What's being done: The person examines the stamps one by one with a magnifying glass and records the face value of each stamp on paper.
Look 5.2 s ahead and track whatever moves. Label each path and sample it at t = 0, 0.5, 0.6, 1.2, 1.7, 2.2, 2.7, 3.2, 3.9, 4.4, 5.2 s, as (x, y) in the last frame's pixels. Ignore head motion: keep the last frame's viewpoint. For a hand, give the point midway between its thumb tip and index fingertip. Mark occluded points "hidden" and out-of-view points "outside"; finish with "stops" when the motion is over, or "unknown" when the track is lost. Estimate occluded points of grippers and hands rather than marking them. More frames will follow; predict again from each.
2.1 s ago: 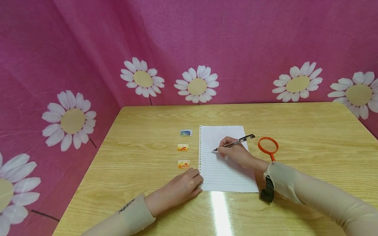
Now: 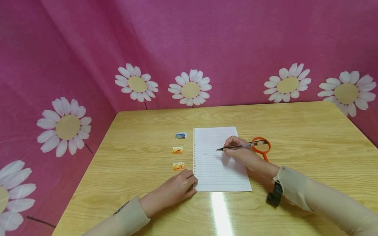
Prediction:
black ballpoint pen: (242, 146) (250, 145) (252, 145) (264, 144) (278, 144) (286, 144) (297, 144) (307, 145) (310, 145) (307, 144) (300, 149)
right hand: (225, 148) (232, 147) (234, 146) (243, 145) (255, 142) (261, 143) (270, 142) (280, 141) (285, 138) (282, 138) (292, 130)

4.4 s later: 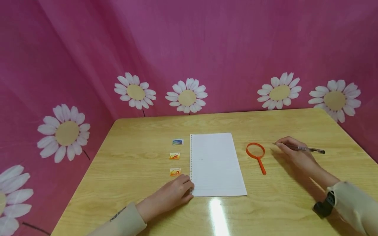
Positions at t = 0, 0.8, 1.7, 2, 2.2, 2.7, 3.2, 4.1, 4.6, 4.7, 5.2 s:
black ballpoint pen: (299, 147) (291, 152) (289, 158) (284, 163) stops
left hand: (195, 190) (195, 190) (195, 190) (195, 190) (195, 190) (194, 184) (182, 162) (174, 151) (176, 154) stops
right hand: (275, 143) (284, 135) (275, 141) (272, 145) (271, 145) (269, 146) (270, 148) (262, 165) (261, 166) (261, 165) (264, 164)

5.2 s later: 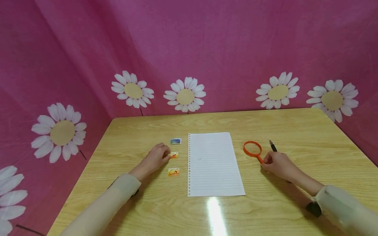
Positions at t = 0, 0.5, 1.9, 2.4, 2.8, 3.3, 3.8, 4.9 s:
orange magnifying glass: (256, 154) (259, 153) (245, 152) (239, 152) (234, 151) (231, 152) (225, 152) (216, 152)
right hand: (262, 163) (266, 161) (254, 158) (248, 157) (244, 157) (240, 157) (235, 156) (227, 154)

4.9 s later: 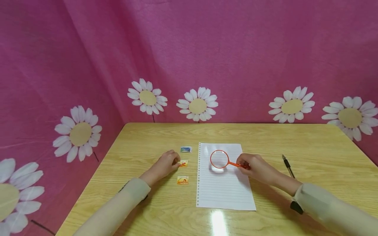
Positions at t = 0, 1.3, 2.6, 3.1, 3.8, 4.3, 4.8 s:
orange magnifying glass: (227, 162) (211, 164) (197, 165) stops
right hand: (238, 165) (224, 165) (210, 164) stops

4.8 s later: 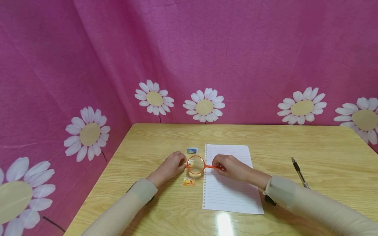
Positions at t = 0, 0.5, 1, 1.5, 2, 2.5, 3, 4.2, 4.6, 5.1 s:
orange magnifying glass: (203, 166) (208, 165) (213, 164) (219, 164) (224, 163) (229, 164) (235, 164) (248, 167) (253, 166) (259, 167)
right hand: (217, 166) (221, 165) (227, 165) (232, 165) (237, 165) (241, 165) (246, 166) (259, 169) (264, 169) (269, 171)

